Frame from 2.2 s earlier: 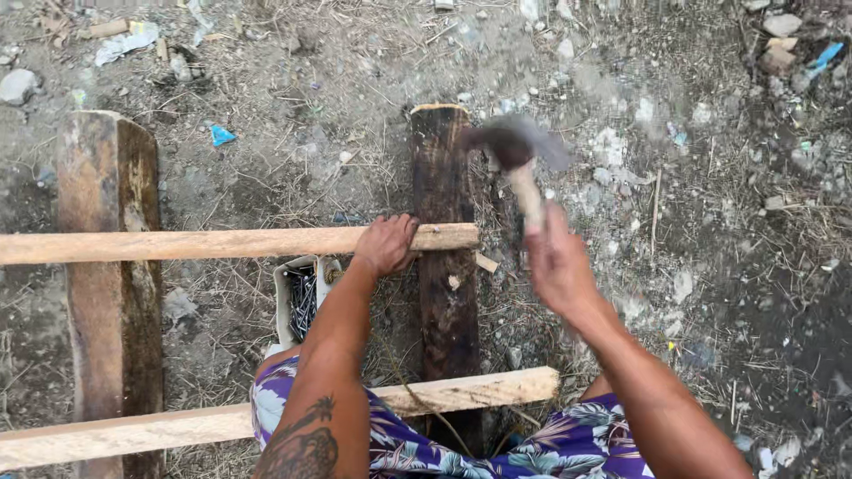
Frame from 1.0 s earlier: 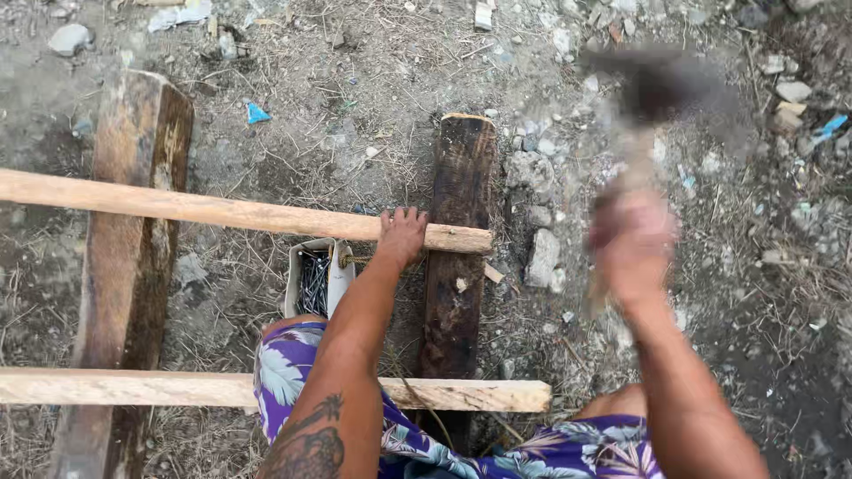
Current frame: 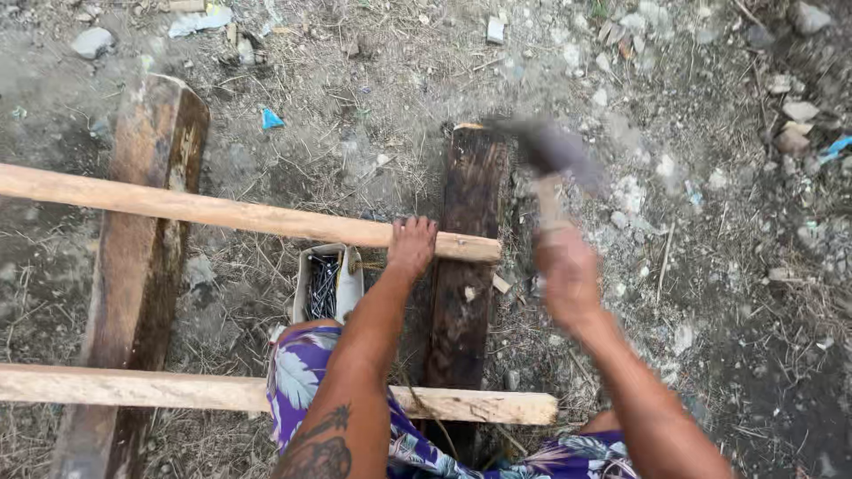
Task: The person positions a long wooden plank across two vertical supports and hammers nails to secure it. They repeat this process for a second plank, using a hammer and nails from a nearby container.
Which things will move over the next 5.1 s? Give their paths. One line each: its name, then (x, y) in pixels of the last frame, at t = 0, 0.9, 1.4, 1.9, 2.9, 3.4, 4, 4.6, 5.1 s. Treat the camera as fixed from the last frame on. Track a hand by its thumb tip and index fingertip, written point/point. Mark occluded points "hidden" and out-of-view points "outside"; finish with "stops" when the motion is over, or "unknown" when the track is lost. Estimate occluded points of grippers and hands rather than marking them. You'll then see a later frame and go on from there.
claw hammer with wooden handle: (550, 186) (500, 275) (492, 278) (495, 277) (577, 270) (536, 230) (553, 234) (604, 209) (549, 250)
steel nail: hidden hidden hidden hidden (497, 209) (498, 210) (498, 221) (500, 230) (500, 230)
left hand: (432, 231)/(431, 224) (435, 232)/(434, 225) (332, 259)/(332, 259) (330, 268)/(325, 264) (491, 222)/(495, 219) (483, 224)/(490, 218) (485, 234)/(486, 216) (468, 253)/(461, 219) (464, 252)/(455, 220)
right hand: (559, 254)/(552, 262) (511, 298)/(506, 301) (493, 304)/(496, 301) (499, 303)/(502, 305) (568, 301)/(559, 302) (547, 259)/(543, 258) (564, 270)/(558, 272) (601, 262)/(599, 256) (558, 272)/(550, 274)

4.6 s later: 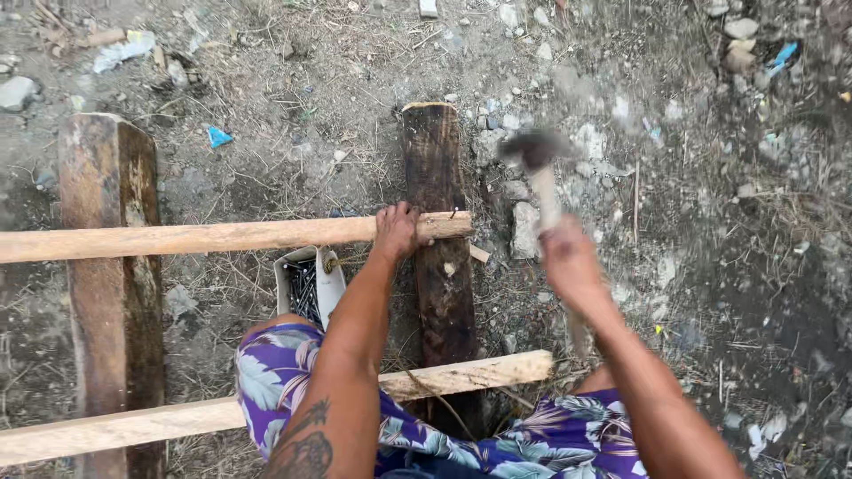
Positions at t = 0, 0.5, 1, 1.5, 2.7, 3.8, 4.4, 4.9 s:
claw hammer with wooden handle: (545, 184) (503, 233) (489, 254) (477, 244) (451, 240) (495, 245) (559, 206) (590, 221)
steel nail: hidden hidden hidden hidden hidden (422, 206) (453, 205) (456, 213)
left hand: (430, 248)/(419, 215) (427, 247)/(413, 217) (410, 233)/(414, 219) (409, 228)/(410, 212) (358, 228)/(356, 214) (413, 208)/(416, 202) (452, 212)/(453, 207) (456, 215)/(459, 208)
right hand: (550, 237)/(548, 231) (514, 253)/(509, 256) (493, 267)/(489, 276) (489, 255)/(487, 254) (457, 270)/(463, 271) (493, 269)/(496, 287) (542, 246)/(536, 238) (534, 241)/(529, 244)

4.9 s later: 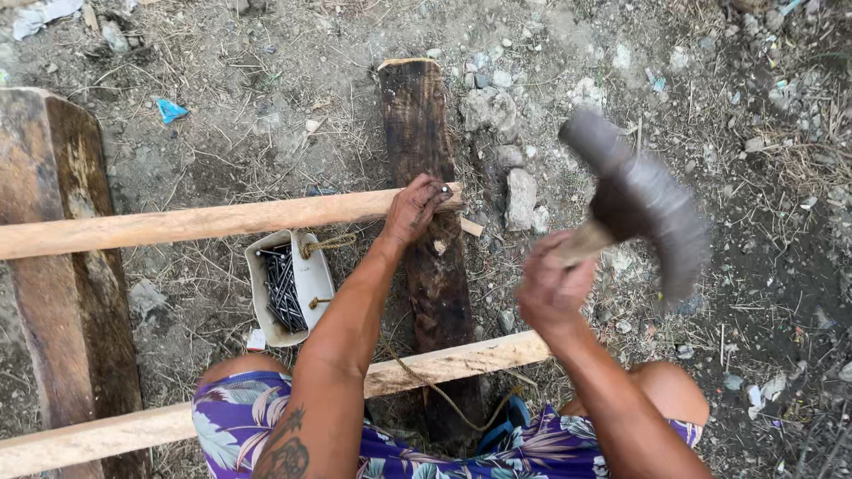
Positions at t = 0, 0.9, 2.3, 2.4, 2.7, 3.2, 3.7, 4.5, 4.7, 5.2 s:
claw hammer with wooden handle: (606, 224) (594, 128) (642, 236) (484, 210) (818, 138) (767, 50) (531, 144) (433, 215) (432, 214) (480, 212)
left hand: (444, 192)/(447, 184) (410, 199)/(409, 165) (409, 202)/(407, 168) (408, 201)/(405, 166) (403, 194)/(405, 165) (397, 186)/(404, 162) (403, 195)/(405, 166) (285, 238)/(293, 236) (300, 244)/(300, 238) (391, 186)/(390, 181)
right hand: (537, 246)/(530, 248) (597, 204)/(586, 194) (587, 217)/(560, 219) (492, 234)/(490, 243) (726, 186)/(675, 149) (639, 190)/(603, 189) (527, 206)/(514, 212) (436, 235)/(441, 240) (438, 236)/(443, 244) (484, 250)/(482, 262)

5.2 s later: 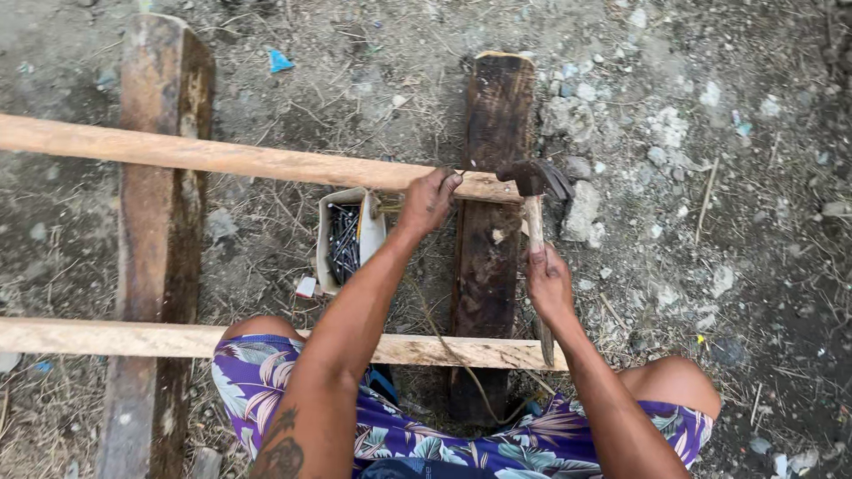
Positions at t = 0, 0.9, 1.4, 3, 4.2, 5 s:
claw hammer with wooden handle: (534, 216) (541, 184) (539, 204) (517, 229) (529, 213) (511, 224)
steel nail: (459, 174) (491, 172) (492, 183) hidden hidden hidden
left hand: (455, 178)/(453, 175) (484, 181)/(490, 167) (462, 195)/(464, 171) (465, 194)/(467, 165) (462, 201)/(462, 166) (364, 200)/(362, 197)
right hand: (532, 251)/(526, 264) (553, 225)/(549, 228) (554, 224)/(559, 218) (527, 244)/(521, 249) (528, 239)/(531, 240) (509, 257)/(517, 256)

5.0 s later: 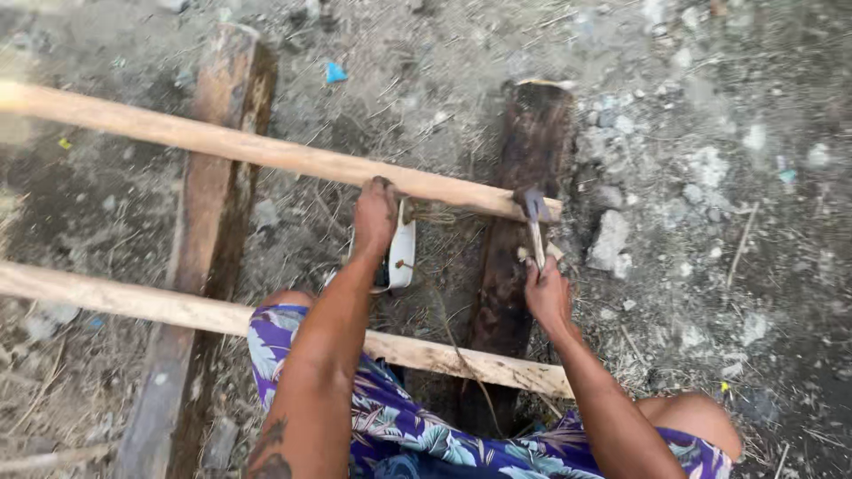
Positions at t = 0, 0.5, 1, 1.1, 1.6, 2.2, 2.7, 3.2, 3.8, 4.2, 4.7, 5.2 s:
claw hammer with wooden handle: (535, 233) (489, 259) (463, 278) (459, 288) (566, 313) (600, 351) (546, 384) (563, 382) (556, 372) (549, 376) (571, 385) (564, 428)
long pale wooden plank: (240, 319) (240, 319) (240, 319) (240, 319) outside (375, 414) outside outside (369, 471) outside outside outside
left hand: (393, 196)/(392, 192) (370, 230)/(367, 223) (346, 282)/(341, 276) (358, 310)/(353, 299) (395, 367)/(397, 349) (462, 320)/(452, 313) (401, 350)/(390, 348) (389, 349)/(377, 347) (384, 330)/(372, 328) (505, 411)/(506, 367) (500, 405)/(499, 369) (505, 384)/(497, 361)
right hand: (529, 265)/(538, 266) (486, 283)/(495, 285) (459, 305)/(467, 300) (458, 319)/(466, 309) (585, 324)/(576, 314) (586, 372)/(607, 351) (531, 403)/(554, 382) (539, 390)/(558, 379) (533, 378)/(552, 368) (531, 385)/(544, 373) (583, 411)/(581, 409) (565, 462)/(570, 458)

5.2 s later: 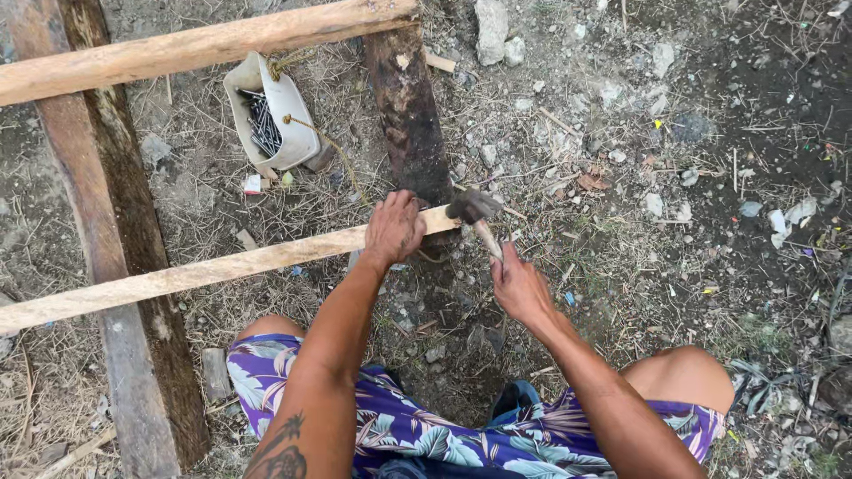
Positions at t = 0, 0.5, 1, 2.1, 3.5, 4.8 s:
claw hammer with wooden handle: (485, 233) (478, 242) (475, 244) (498, 251) (562, 225) (527, 211)
long pale wooden plank: (240, 265) (233, 264) (231, 265) (235, 245) (231, 264) (216, 270)
left hand: (425, 224)/(413, 209) (419, 212)/(420, 205) (421, 219)/(424, 211) (390, 225)/(393, 188) (398, 249)/(392, 209) (398, 250)/(389, 214)
right hand: (494, 259)/(500, 257) (487, 269)/(489, 268) (473, 269)/(468, 266) (502, 277)/(505, 283) (539, 270)/(528, 262) (529, 262)/(515, 257)

